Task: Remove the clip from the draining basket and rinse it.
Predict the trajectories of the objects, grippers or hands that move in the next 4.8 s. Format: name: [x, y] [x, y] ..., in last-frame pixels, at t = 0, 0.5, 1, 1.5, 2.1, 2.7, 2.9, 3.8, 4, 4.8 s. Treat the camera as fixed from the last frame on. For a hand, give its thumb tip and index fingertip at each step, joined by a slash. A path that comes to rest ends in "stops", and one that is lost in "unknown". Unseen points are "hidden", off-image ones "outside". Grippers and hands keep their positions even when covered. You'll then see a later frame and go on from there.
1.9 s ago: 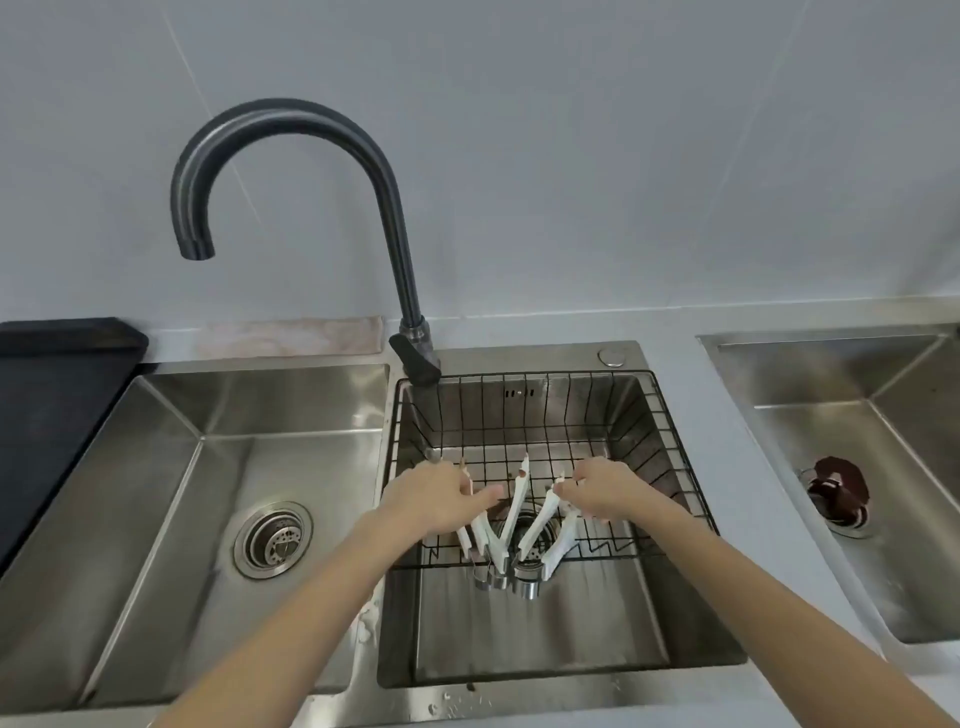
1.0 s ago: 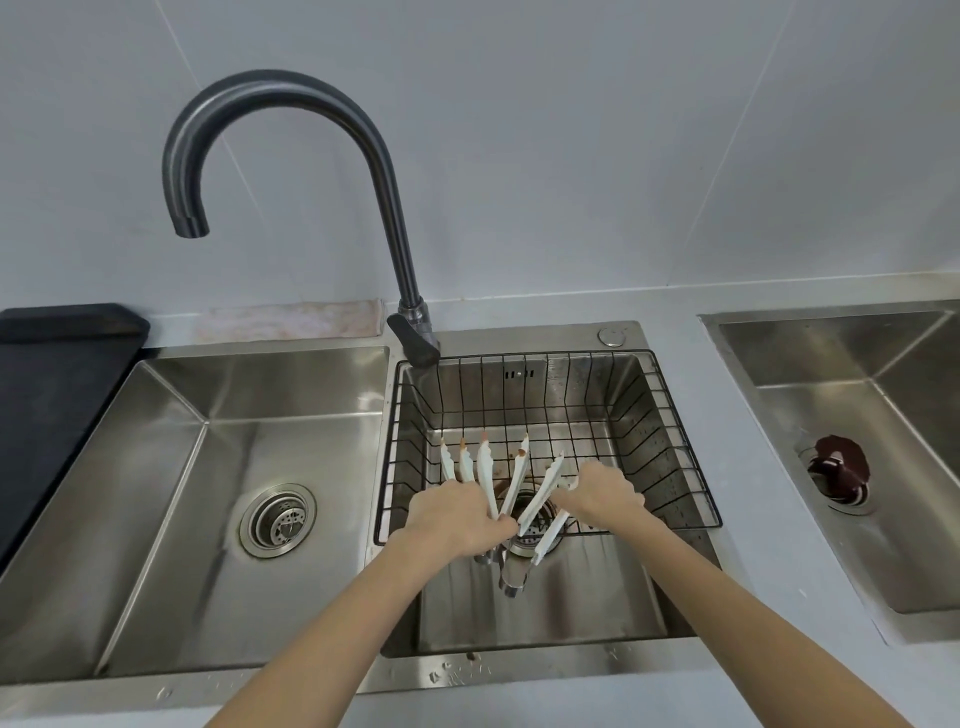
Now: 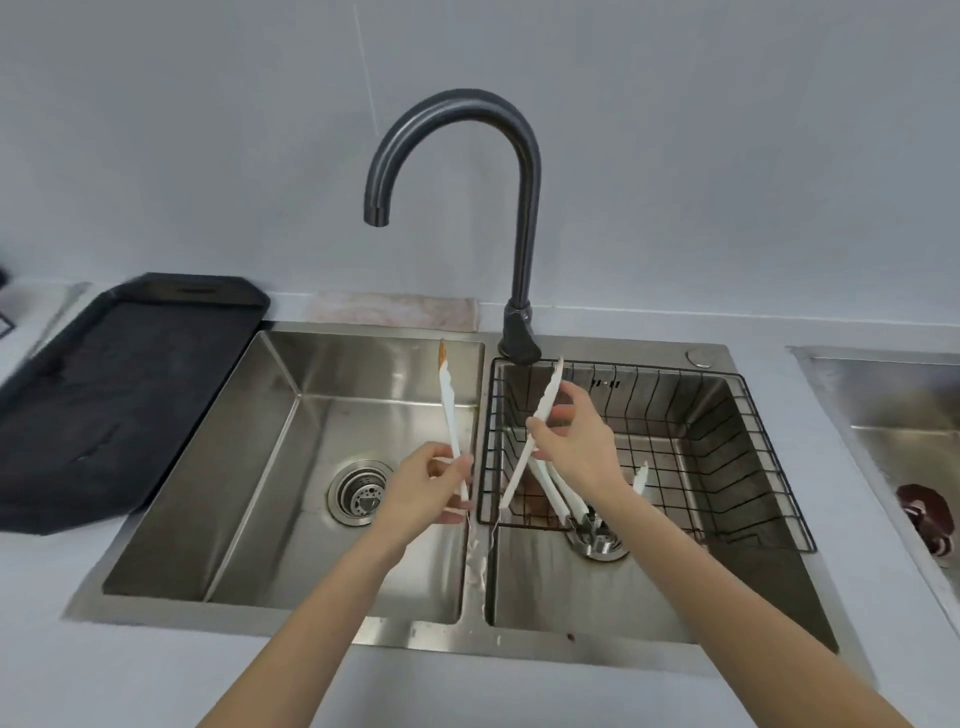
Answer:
white tongs: [492, 438] [374, 422] [326, 397] [328, 405] [331, 415] [331, 408] [331, 398] [332, 396] [335, 393] [381, 412]
left hand: [467, 447]/[464, 455] [355, 431]/[353, 428] [314, 408]/[315, 401] [314, 419]/[320, 414] [319, 429]/[319, 422] [318, 427]/[305, 410] [320, 417]/[304, 402] [320, 413]/[329, 408] [322, 411]/[335, 408] [368, 381]/[377, 379]
right hand: [525, 415]/[550, 376] [417, 399]/[446, 361] [480, 336]/[514, 313] [505, 323]/[517, 320] [499, 348]/[523, 327] [411, 374]/[390, 367] [402, 366]/[383, 358] [407, 315]/[390, 340] [401, 320]/[378, 319] [421, 398]/[412, 407]

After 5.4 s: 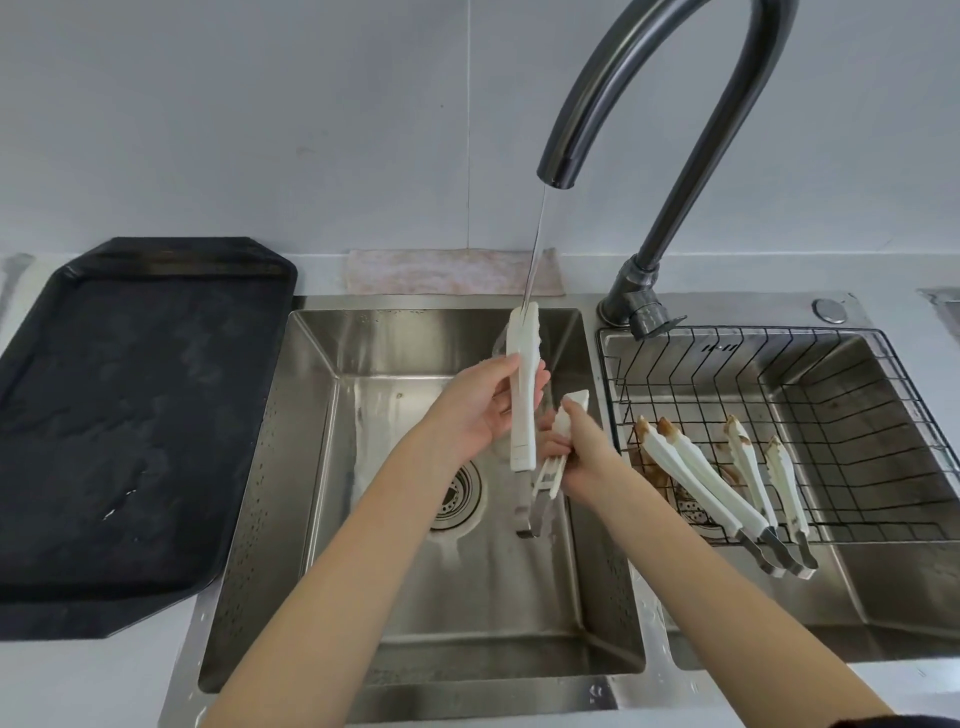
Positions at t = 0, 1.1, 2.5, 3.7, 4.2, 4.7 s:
white tongs: [535, 423] [561, 385] [495, 437] [490, 487] [493, 495] [493, 495]
left hand: [522, 357]/[539, 355] [496, 300]/[518, 336] [466, 424]/[445, 376] [466, 464]/[455, 444] [507, 465]/[485, 411] [679, 465]/[647, 413]
right hand: [566, 391]/[550, 409] [565, 309]/[565, 286] [534, 384]/[530, 382] [520, 447]/[528, 445] [538, 445]/[547, 400] [704, 446]/[706, 398]

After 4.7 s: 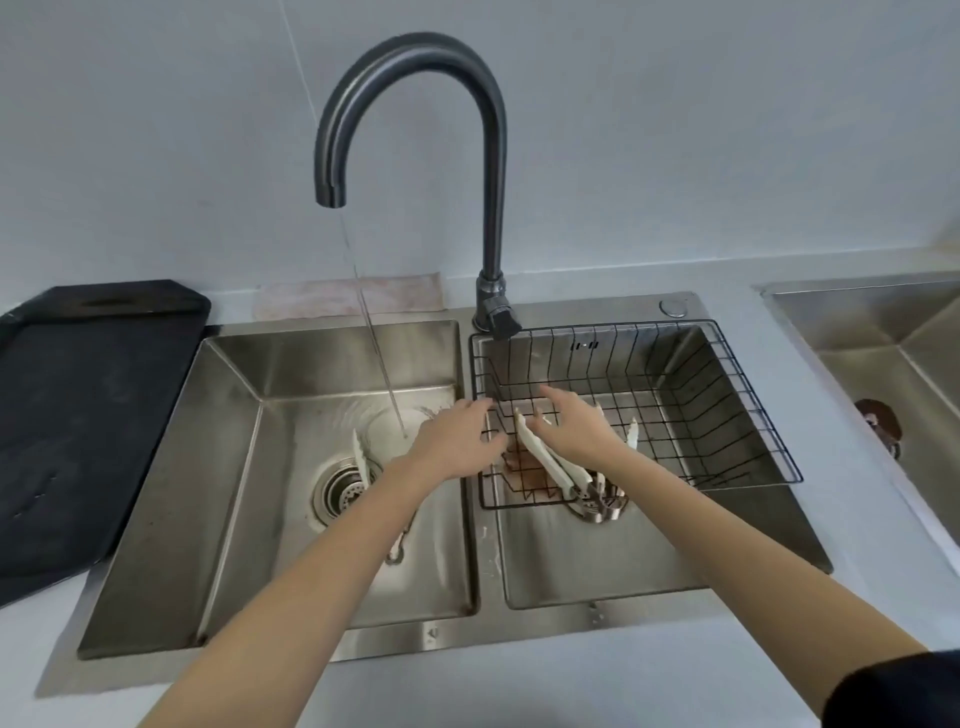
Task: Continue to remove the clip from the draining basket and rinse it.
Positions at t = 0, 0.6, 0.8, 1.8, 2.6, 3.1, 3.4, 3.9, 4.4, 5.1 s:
white tongs: [567, 458] [567, 458] [579, 456] [471, 440] [333, 388] [328, 396] [321, 405] [334, 407] [383, 386] [406, 378]
left hand: [505, 432]/[491, 395] [600, 456]/[557, 462] [596, 470]/[554, 469] [440, 416]/[442, 431] [311, 368]/[297, 368] [294, 369]/[284, 376] [278, 383]/[294, 394] [303, 393]/[330, 406] [369, 391]/[396, 398] [371, 368]/[374, 371]
right hand: [524, 414]/[538, 378] [616, 448]/[632, 425] [616, 452]/[627, 450] [496, 430]/[506, 394] [380, 353]/[356, 356] [377, 332]/[362, 340] [372, 311]/[362, 330] [368, 309]/[348, 315] [375, 328]/[369, 342] [438, 347]/[429, 361]

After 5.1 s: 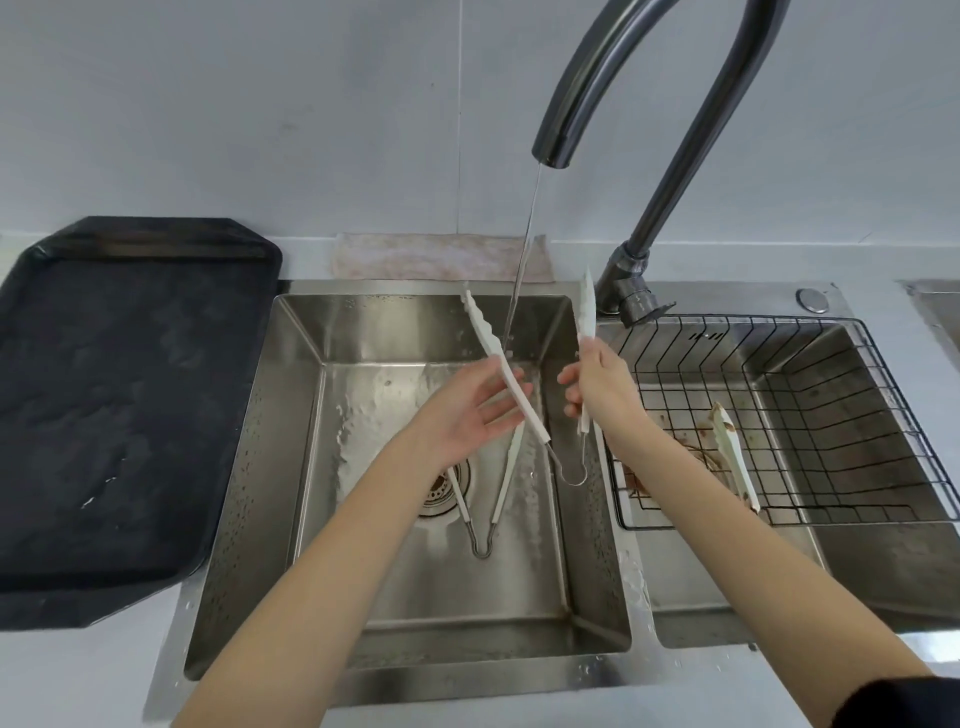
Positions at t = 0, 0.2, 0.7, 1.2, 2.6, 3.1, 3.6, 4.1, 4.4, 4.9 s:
white tongs: [546, 375] [537, 383] [527, 396] [536, 384] [491, 453] [482, 511] [483, 502] [486, 515] stops
left hand: [507, 361]/[512, 365] [513, 359]/[511, 354] [536, 326]/[531, 328] [536, 317]/[548, 292] [466, 447]/[451, 398] [453, 496]/[439, 467] [452, 494]/[448, 476] [461, 452]/[456, 431] [501, 438]/[488, 399] [653, 448]/[632, 409]
right hand: [582, 339]/[561, 352] [565, 366]/[542, 382] [517, 411]/[502, 426] [537, 393]/[514, 404] [527, 428]/[524, 435] [517, 485]/[513, 502] [512, 486]/[520, 493] [512, 464]/[521, 436] [555, 443]/[558, 394] [724, 452]/[715, 409]

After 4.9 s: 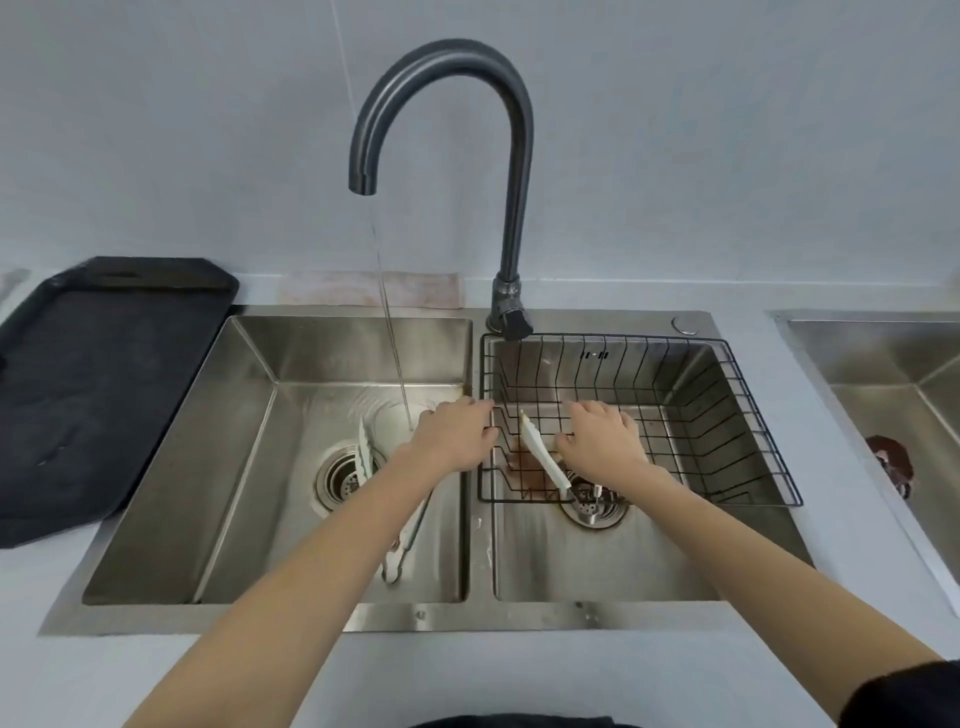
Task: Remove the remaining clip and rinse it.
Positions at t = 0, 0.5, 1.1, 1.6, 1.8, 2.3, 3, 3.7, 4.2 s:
white tongs: [573, 458] [573, 462] [573, 452] [506, 427] [452, 432] [373, 423] [352, 381] [347, 404] [341, 394]
left hand: [494, 423]/[490, 397] [562, 455]/[535, 446] [565, 450]/[549, 454] [482, 411]/[479, 418] [422, 428]/[423, 433] [337, 416]/[332, 409] [320, 357]/[304, 349] [314, 396]/[326, 404] [321, 391]/[338, 404]
right hand: [559, 430]/[564, 400] [592, 448]/[602, 428] [593, 445]/[613, 410] [525, 419]/[544, 375] [474, 403]/[491, 381] [399, 390]/[399, 384] [383, 363]/[370, 366] [381, 314]/[372, 325] [363, 315]/[353, 303]

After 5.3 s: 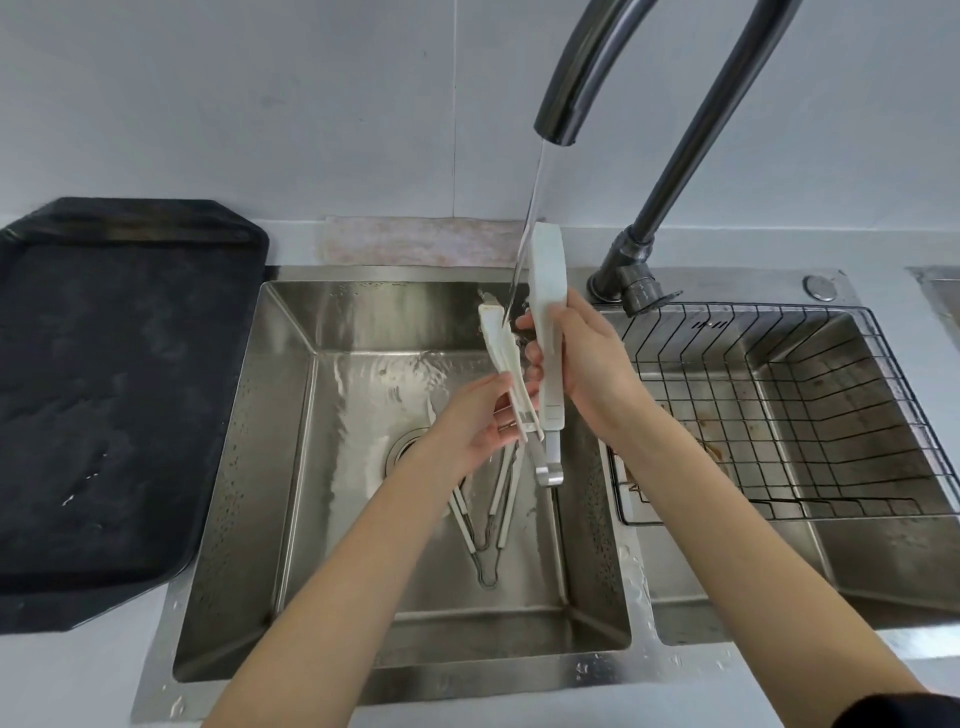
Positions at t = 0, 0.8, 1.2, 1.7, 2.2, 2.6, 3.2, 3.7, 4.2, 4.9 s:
white tongs: [531, 368] [537, 382] [536, 381] [541, 373] [552, 367] [523, 346] [488, 472] [485, 522] stops
left hand: [516, 378]/[534, 377] [521, 296]/[529, 290] [541, 259]/[544, 287] [527, 292]/[535, 274] [498, 311]/[497, 303] [486, 343]/[465, 309] [459, 465]/[438, 417] [451, 504]/[426, 463] [450, 506]/[430, 473] [463, 477]/[411, 460]
right hand: [550, 309]/[524, 304] [560, 361]/[521, 388] [541, 369]/[504, 389] [565, 345]/[528, 367] [569, 319]/[568, 311] [521, 296]/[535, 283] [530, 435]/[514, 444] [526, 480]/[520, 478] [524, 483]/[525, 479] [482, 489]/[525, 459]

